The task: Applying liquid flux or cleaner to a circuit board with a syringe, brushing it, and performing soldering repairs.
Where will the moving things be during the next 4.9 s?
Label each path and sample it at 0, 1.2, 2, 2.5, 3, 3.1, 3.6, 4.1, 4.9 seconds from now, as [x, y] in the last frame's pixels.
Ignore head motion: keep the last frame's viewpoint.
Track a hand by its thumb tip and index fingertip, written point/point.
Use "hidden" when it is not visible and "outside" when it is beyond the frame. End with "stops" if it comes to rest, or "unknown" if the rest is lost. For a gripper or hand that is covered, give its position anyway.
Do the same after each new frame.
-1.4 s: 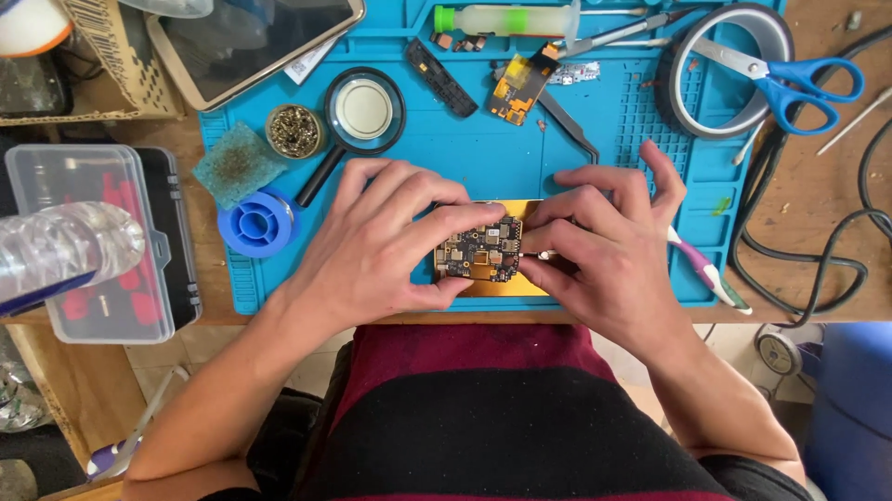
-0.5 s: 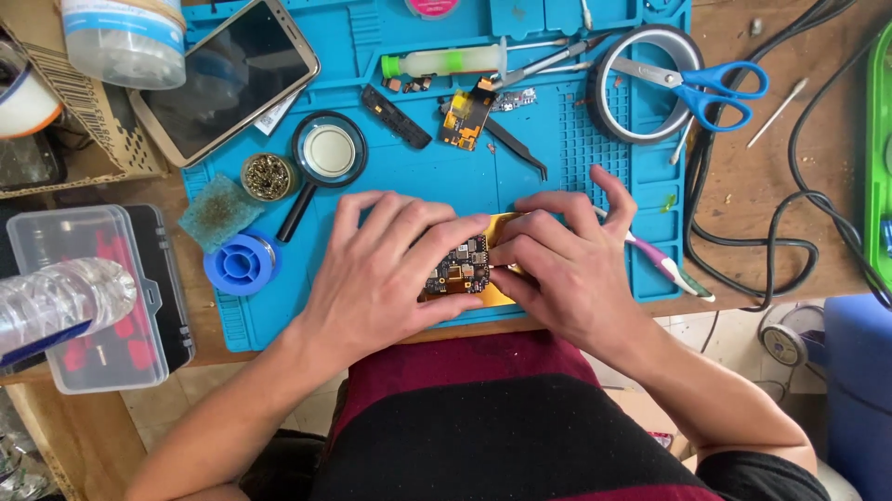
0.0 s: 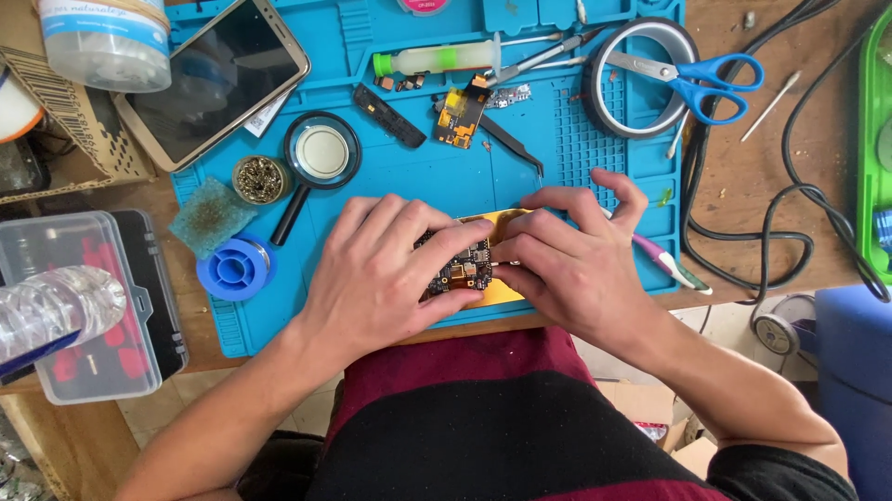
black phone circuit board: [461, 266] [424, 257] [428, 258] [429, 261] [427, 264] [427, 264] [426, 264] [425, 264] [474, 263]
gold circuit board holder: [488, 259] [479, 258] [482, 256] [480, 257] [479, 259] [478, 259] [474, 259] [465, 264] [498, 268]
left hand: [493, 292]/[480, 224] [455, 300]/[423, 190] [462, 302]/[429, 194] [461, 299]/[434, 195] [461, 300]/[432, 197] [462, 301]/[431, 198] [462, 303]/[422, 191] [464, 306]/[404, 175] [487, 309]/[420, 155]
right hand: [488, 257]/[501, 252] [509, 257]/[508, 255] [521, 261]/[531, 244] [507, 261]/[519, 256] [501, 261]/[534, 258] [499, 263]/[535, 257] [513, 250]/[525, 254] [463, 262]/[481, 264] [496, 286]/[508, 263]

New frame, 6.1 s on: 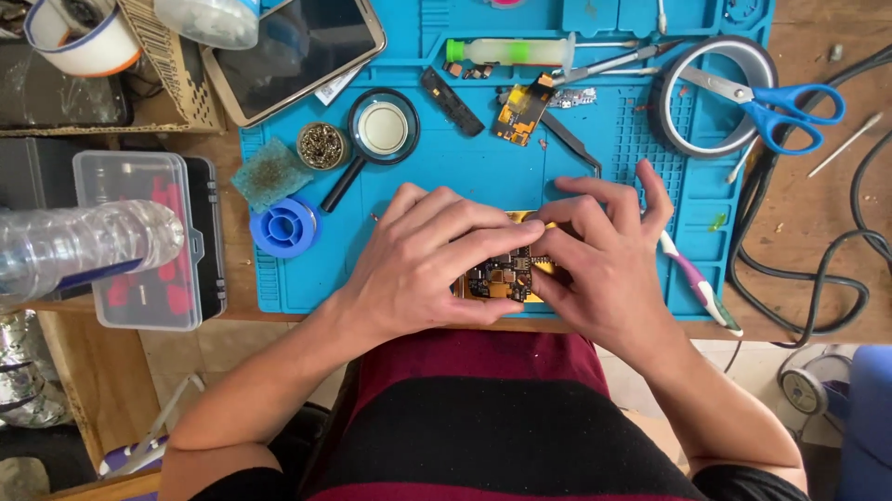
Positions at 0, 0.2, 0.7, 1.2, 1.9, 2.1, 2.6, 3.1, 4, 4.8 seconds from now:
black phone circuit board: [499, 274] [499, 268] [501, 266] [506, 260] [498, 257] [498, 252] [496, 266] [503, 261] [511, 269] [510, 265]
left hand: [527, 296]/[534, 225] [529, 290]/[538, 218] [523, 291]/[534, 218] [517, 283]/[533, 215] [520, 299]/[522, 209] [521, 282]/[524, 209] [525, 289]/[531, 223] [531, 284]/[533, 212] stops
right hand: [526, 249]/[535, 252] [516, 253]/[528, 242] [516, 249]/[538, 252] [528, 247]/[541, 245] [510, 252]/[529, 248] [522, 245]/[533, 255] [515, 257]/[523, 239] [499, 278]/[532, 233] [503, 271]/[532, 237] [509, 263]/[533, 234]

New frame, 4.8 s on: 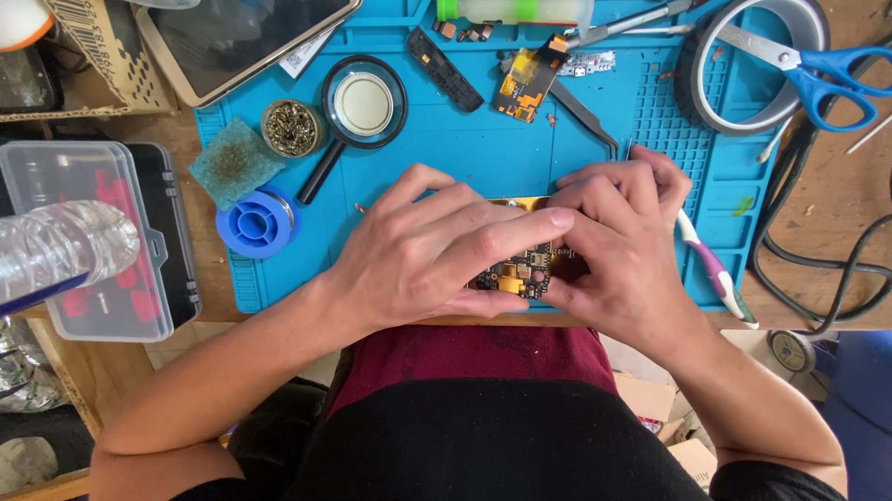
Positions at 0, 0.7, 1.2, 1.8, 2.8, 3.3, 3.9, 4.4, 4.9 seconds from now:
black phone circuit board: [520, 271] [520, 272] [528, 265] [526, 257] [509, 246] [508, 253] [587, 305] [639, 384] [640, 356]
gold circuit board holder: [530, 252] [528, 252] [546, 249] [550, 250] [531, 243] [532, 248] [584, 304] [670, 365] [675, 339]
left hand: [547, 300]/[554, 216] [548, 294]/[556, 217] [545, 265]/[560, 218] [523, 279]/[544, 232] [513, 306]/[498, 192] [501, 305]/[488, 206] [564, 418]/[532, 261] [606, 497]/[524, 185] [610, 483]/[568, 205]
right hand: [517, 264]/[543, 227] [516, 268]/[544, 227] [541, 248]/[565, 246] [552, 250]/[565, 244] [534, 298]/[561, 204] [546, 302]/[584, 196] [566, 348]/[625, 214] [636, 431]/outside [636, 421]/outside

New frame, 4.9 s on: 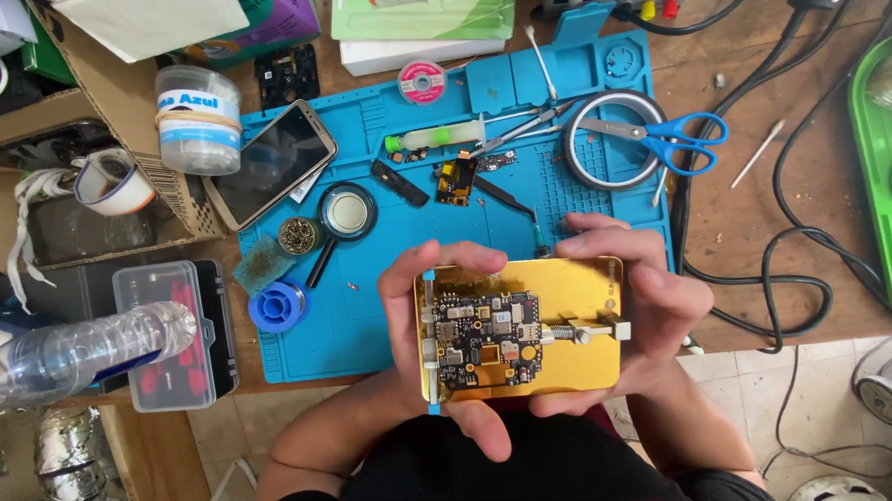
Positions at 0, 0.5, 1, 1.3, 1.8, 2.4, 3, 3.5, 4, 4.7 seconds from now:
black phone circuit board: [486, 338] [477, 335] [451, 282] [451, 284] [451, 332] [461, 350] [454, 342] [453, 334] [458, 335] [465, 304]
gold circuit board holder: [520, 328] [505, 321] [487, 282] [487, 283] [480, 316] [488, 330] [483, 330] [482, 315] [484, 318] [496, 301]
left hand: [496, 445]/[427, 249] [490, 435]/[413, 262] [457, 382]/[394, 221] [458, 386]/[387, 221] [474, 430]/[380, 269] [476, 434]/[386, 296] [466, 435]/[388, 283] [495, 415]/[384, 273] [523, 406]/[368, 261] [510, 385]/[375, 210]
right hand: [536, 409]/[638, 275] [528, 400]/[622, 269] [530, 372]/[609, 214] [532, 370]/[606, 218] [541, 389]/[600, 265] [540, 384]/[605, 293] [547, 404]/[583, 285] [538, 376]/[582, 302] [544, 381]/[586, 299] [569, 389]/[596, 254]

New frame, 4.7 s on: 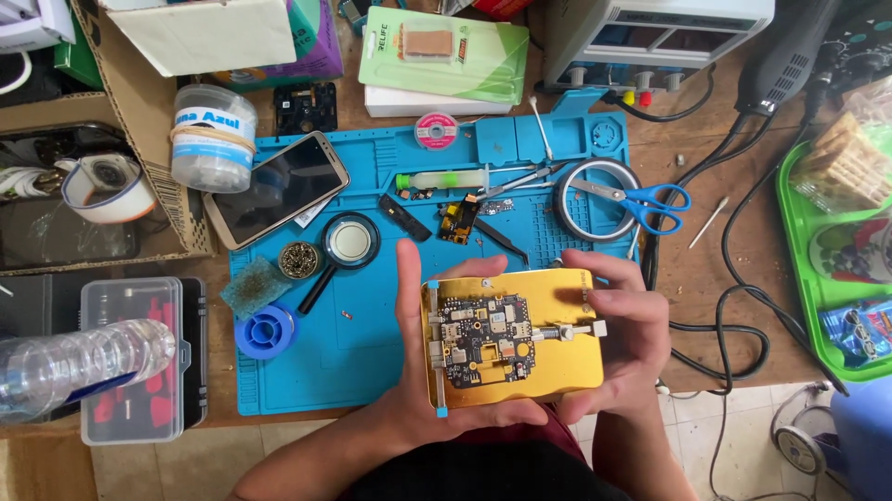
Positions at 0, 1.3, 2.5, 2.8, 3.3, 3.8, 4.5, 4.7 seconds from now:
black phone circuit board: [486, 338] [497, 351] [494, 360] [494, 365] [487, 338] [511, 339] [454, 343] [476, 346]
gold circuit board holder: [511, 337] [519, 345] [519, 349] [517, 353] [512, 330] [534, 336] [484, 341] [504, 343]
left hand: [527, 416]/[403, 246] [535, 429]/[464, 282] [534, 440]/[518, 309] [538, 446]/[532, 320] [520, 404]/[530, 315] [545, 408]/[552, 324] [451, 346]/[498, 293] [494, 397]/[498, 298]
right hand: [572, 422]/[597, 299] [567, 410]/[597, 319] [574, 429]/[612, 346] [576, 427]/[602, 339] [580, 406]/[631, 318] [654, 423]/[670, 443] [637, 378]/[638, 389] [640, 387]/[637, 396]

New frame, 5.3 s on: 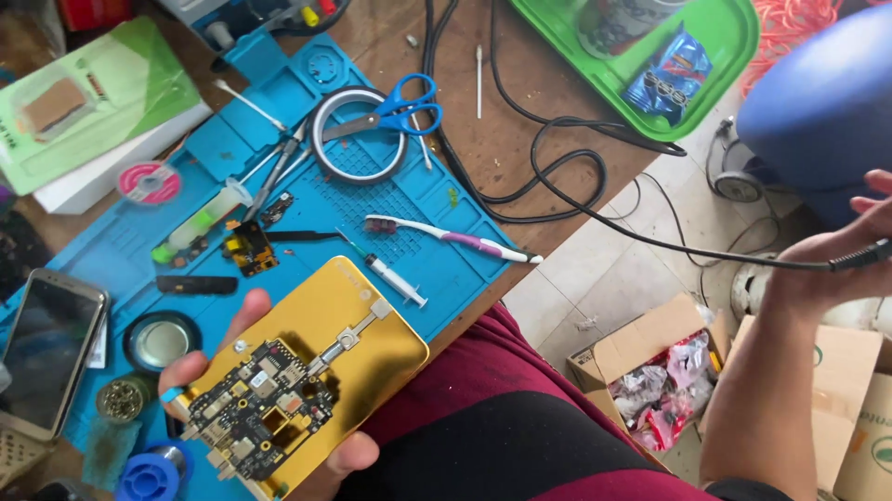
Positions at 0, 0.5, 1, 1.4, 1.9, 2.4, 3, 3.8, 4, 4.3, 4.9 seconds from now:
black phone circuit board: [261, 408] [320, 426] [339, 378] [318, 371] stops
gold circuit board holder: [298, 379] [320, 413] [343, 379] [337, 358] stops
soldering iron with teal grip: hidden [600, 159] [344, 351] [340, 391] [304, 436] [204, 377] [379, 317] [404, 250] [351, 270] [286, 298] [233, 326]
small round tin of brass wool: [123, 399] [123, 399] [123, 399] [123, 399] [123, 399] [123, 399] [123, 399] [194, 365] [261, 330] stops
left hand: [382, 445]/[324, 332] [370, 465]/[236, 420] [375, 446]/[257, 370] [351, 418]/[230, 365] [291, 496]/[282, 420] [218, 415]/[215, 349] [261, 443]/[222, 385] [212, 360]/[133, 368] [274, 342]/[197, 333] [272, 342]/[219, 323] [262, 349]/[215, 330]

